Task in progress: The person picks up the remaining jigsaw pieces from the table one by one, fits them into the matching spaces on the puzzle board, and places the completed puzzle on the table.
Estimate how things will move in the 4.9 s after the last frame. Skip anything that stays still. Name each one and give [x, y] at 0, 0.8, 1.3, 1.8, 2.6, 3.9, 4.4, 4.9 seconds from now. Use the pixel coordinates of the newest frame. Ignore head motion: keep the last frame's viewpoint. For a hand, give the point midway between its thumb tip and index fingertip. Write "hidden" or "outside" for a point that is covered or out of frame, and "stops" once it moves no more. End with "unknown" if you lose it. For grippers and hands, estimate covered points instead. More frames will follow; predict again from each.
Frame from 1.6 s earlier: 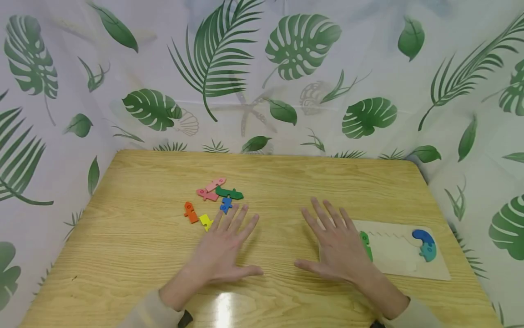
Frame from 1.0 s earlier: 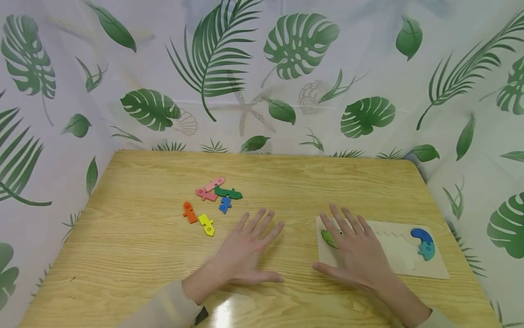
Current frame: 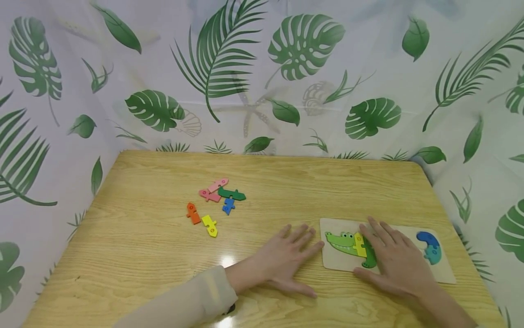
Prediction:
wooden crocodile puzzle board: [386, 251] [385, 249] [384, 248] [379, 244] [368, 239] [348, 227] [341, 224] [333, 221]
right hand: [356, 240] [376, 243] [375, 241] [370, 238] [362, 232] [345, 221] [338, 218] unknown

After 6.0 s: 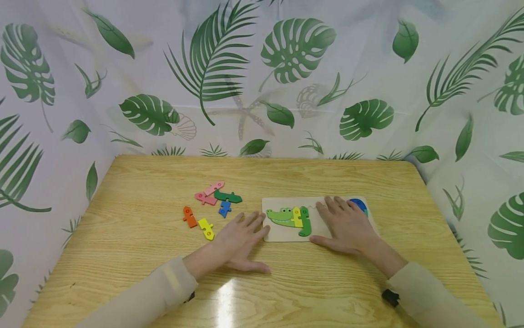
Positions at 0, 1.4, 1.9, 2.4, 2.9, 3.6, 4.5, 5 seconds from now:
right hand: [318, 215] [344, 212] [355, 214] [359, 213] unknown

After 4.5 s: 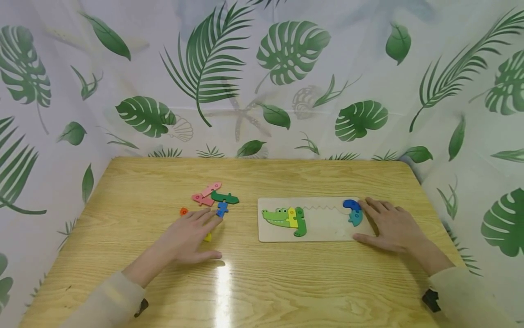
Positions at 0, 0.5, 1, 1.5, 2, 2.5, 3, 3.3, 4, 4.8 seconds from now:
left hand: [234, 229] [223, 227] [220, 224] [220, 225] [220, 226] [219, 227] [221, 230] [222, 231] [220, 235] [217, 242]

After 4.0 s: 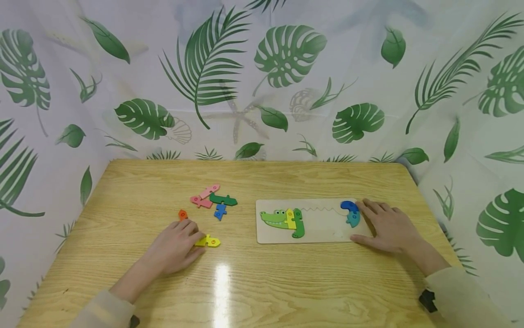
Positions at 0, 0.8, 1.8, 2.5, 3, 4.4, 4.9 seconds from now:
yellow jigsaw piece: [208, 241] [208, 245] [210, 248] [212, 246] [213, 244] [223, 241] [237, 234]
left hand: [218, 237] [215, 243] [219, 243] [229, 238] [231, 236] [236, 235] [249, 229]

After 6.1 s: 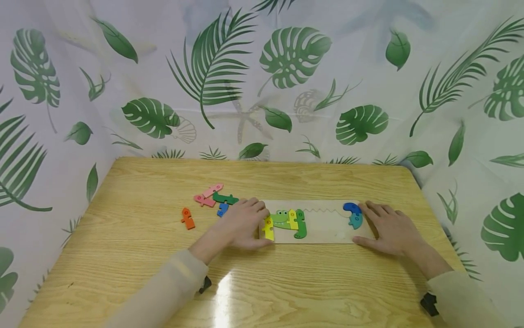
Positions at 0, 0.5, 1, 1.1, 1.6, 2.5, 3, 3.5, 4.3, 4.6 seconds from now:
yellow jigsaw piece: [269, 228] [280, 226] [291, 225] [293, 224] [299, 222] [305, 219] [307, 218] stops
left hand: [278, 223] [288, 222] [297, 221] [299, 220] [306, 218] [311, 215] stops

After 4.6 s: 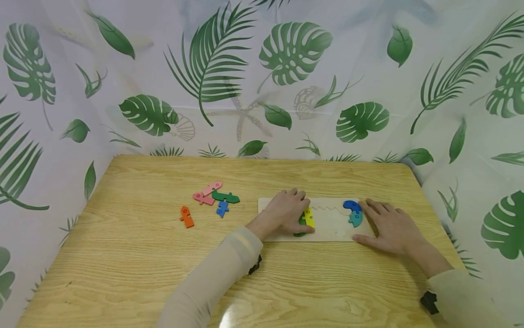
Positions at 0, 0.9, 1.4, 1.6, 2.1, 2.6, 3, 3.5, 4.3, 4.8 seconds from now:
left hand: [314, 214] [314, 214] [314, 214] [315, 214] [313, 212] [306, 209] [291, 208] [269, 206] [233, 204] [212, 206]

